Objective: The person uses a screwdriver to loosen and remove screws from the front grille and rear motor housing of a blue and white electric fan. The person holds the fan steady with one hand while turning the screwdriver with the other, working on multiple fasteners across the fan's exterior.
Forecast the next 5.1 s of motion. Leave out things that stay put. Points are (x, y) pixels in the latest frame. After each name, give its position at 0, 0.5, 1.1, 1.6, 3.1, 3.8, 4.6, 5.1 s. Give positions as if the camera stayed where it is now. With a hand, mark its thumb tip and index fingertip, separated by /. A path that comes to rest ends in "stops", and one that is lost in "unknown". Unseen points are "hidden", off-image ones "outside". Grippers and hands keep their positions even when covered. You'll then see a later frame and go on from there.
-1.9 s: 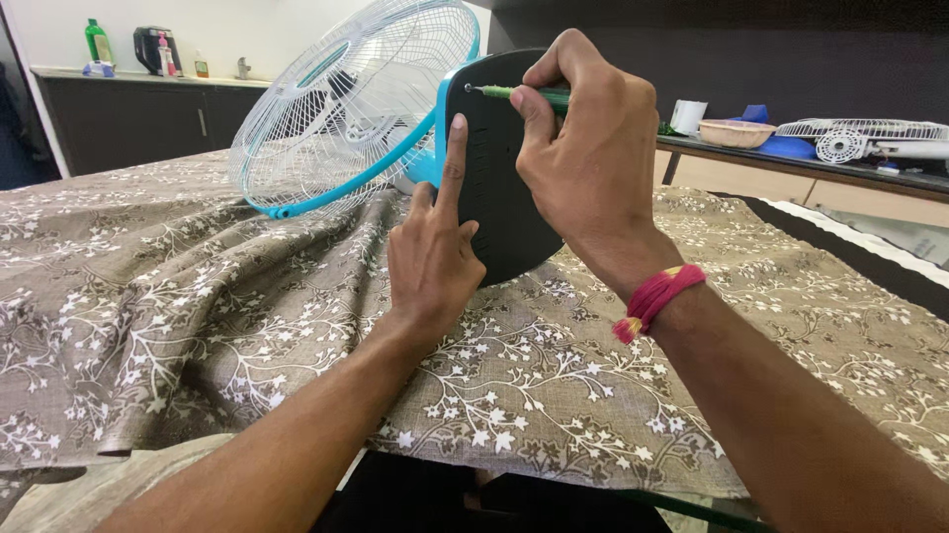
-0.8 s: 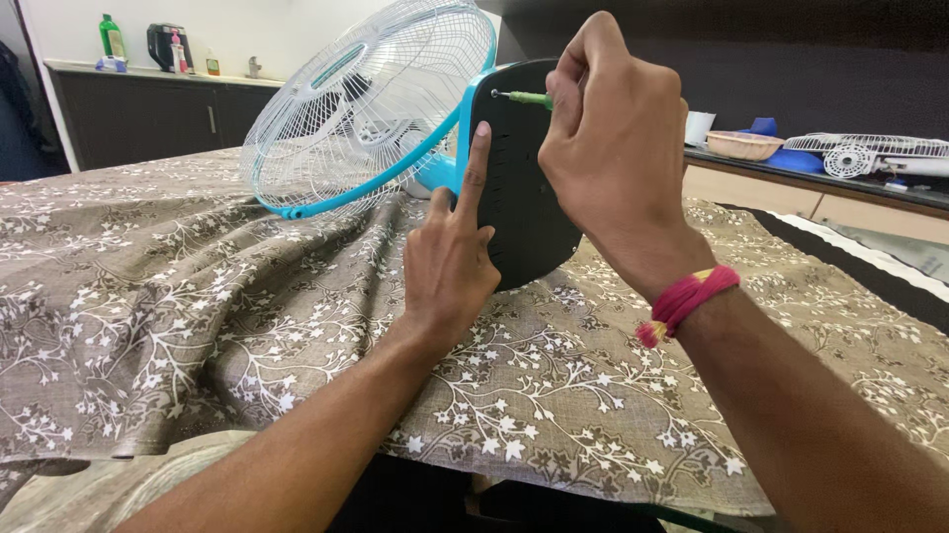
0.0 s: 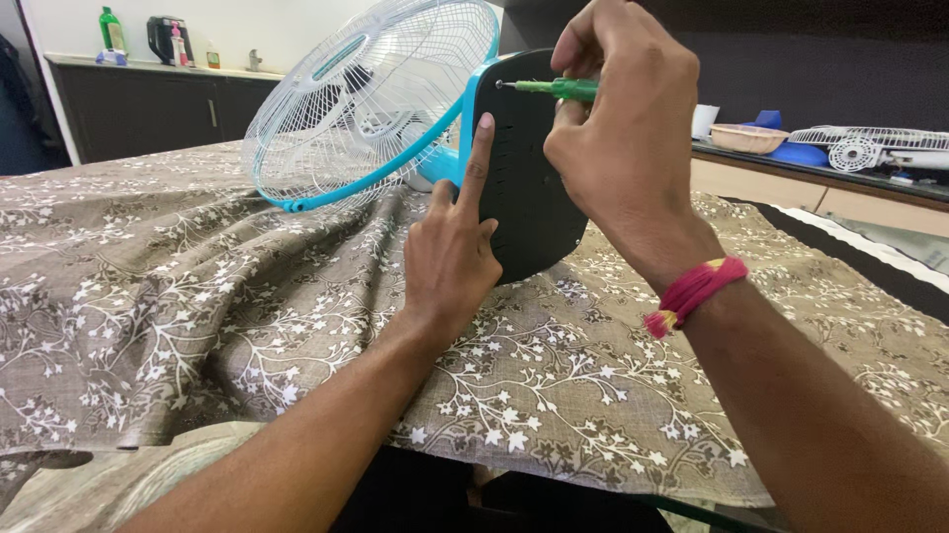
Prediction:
green screwdriver: (566, 89) (572, 90) (589, 111) (560, 277) (549, 290) stops
left hand: (491, 231)/(483, 126) (493, 232)/(482, 131) (495, 221)/(426, 141) (502, 245)/(482, 245) (507, 229)/(486, 223) (507, 227)/(486, 223) (510, 229)/(489, 219) (512, 233)/(487, 217)
right hand: (571, 76)/(570, 64) (566, 81)/(564, 59) (579, 113)/(586, 87) (563, 270)/(550, 290) (557, 273)/(538, 310) (554, 275)/(536, 309) (539, 289)/(538, 278) (536, 295)/(535, 276)

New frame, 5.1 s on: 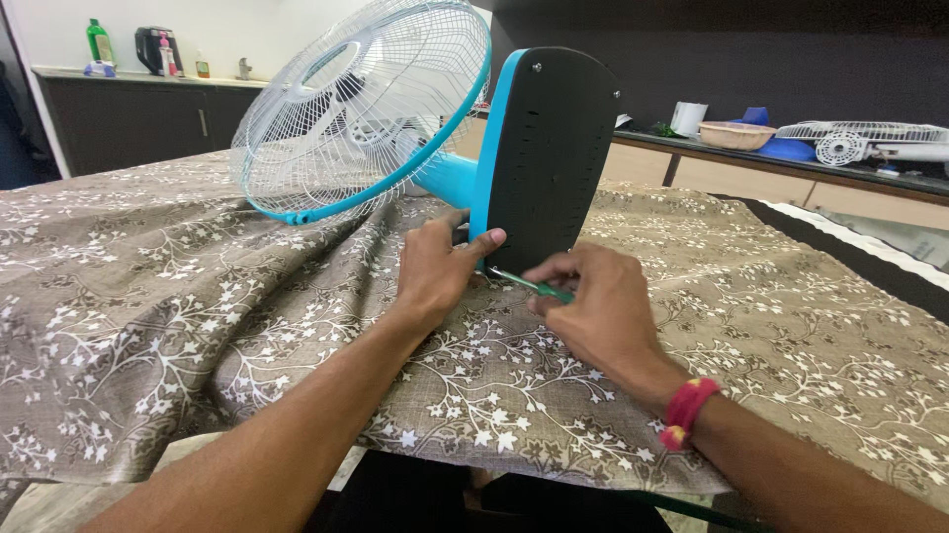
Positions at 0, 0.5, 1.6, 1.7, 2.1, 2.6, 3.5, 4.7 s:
right hand: (528, 298)/(527, 279) (541, 303)/(543, 304) (558, 301)/(538, 317) (558, 299)/(539, 315) (556, 290)/(537, 312) (551, 299)/(540, 302) (525, 309)/(540, 298) (549, 295)/(534, 308)

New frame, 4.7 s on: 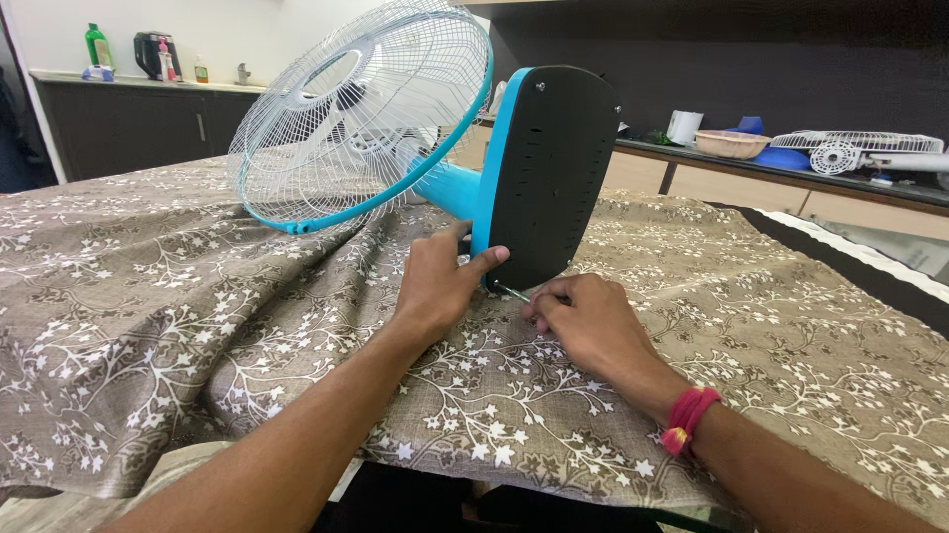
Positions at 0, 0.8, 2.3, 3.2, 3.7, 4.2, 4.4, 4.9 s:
green screwdriver: (534, 302) (537, 296) (605, 276) (607, 274) (605, 275) (617, 273) stops
left hand: (509, 254)/(486, 241) (513, 253)/(490, 238) (509, 275)/(474, 233) (506, 275)/(473, 226) (507, 282)/(486, 248) (509, 286)/(488, 249) stops
right hand: (549, 304)/(534, 317) (529, 291)/(520, 307) (609, 276)/(606, 271) (611, 272)/(604, 280) (610, 281)/(601, 275) (615, 283)/(608, 266) (606, 276)/(611, 272) (614, 279)/(613, 269)

